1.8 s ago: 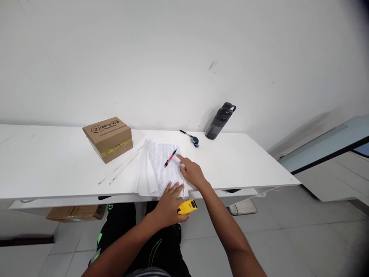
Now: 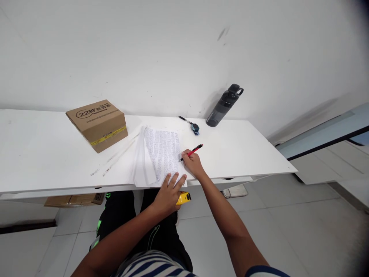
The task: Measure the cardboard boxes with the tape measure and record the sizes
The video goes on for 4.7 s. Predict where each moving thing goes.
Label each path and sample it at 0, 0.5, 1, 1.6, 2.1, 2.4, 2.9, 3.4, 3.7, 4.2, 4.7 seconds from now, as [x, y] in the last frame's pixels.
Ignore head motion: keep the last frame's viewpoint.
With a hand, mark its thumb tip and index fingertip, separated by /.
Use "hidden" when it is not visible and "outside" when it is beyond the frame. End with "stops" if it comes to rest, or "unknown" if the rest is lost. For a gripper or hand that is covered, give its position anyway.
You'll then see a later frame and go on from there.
red and black pen: [192, 152] [192, 153] [192, 153] [192, 153] [182, 155] [164, 139] stops
yellow tape measure: [183, 199] [184, 198] [183, 197] [184, 198] [191, 198] [187, 212] [146, 197] [150, 203] [152, 205] [141, 218] [52, 143]
small printed cardboard box with yellow tape: [99, 125] [99, 125] [99, 125] [99, 125] [99, 125] [99, 125] [99, 125] [99, 125] [97, 128] [100, 151] [101, 170]
left hand: [179, 204]/[179, 193] [182, 204]/[183, 190] [182, 203]/[182, 190] [182, 204]/[182, 191] [192, 210]/[186, 196] [196, 225]/[186, 211] [148, 225]/[143, 190] [139, 219]/[140, 180] [109, 146]/[97, 123] [83, 165]/[85, 145] [52, 169]/[31, 156]
right hand: [183, 153]/[183, 159] [183, 154]/[183, 159] [183, 154]/[184, 159] [184, 154]/[185, 160] [181, 153]/[179, 145] [182, 151]/[184, 141] [161, 205]/[156, 174] unknown

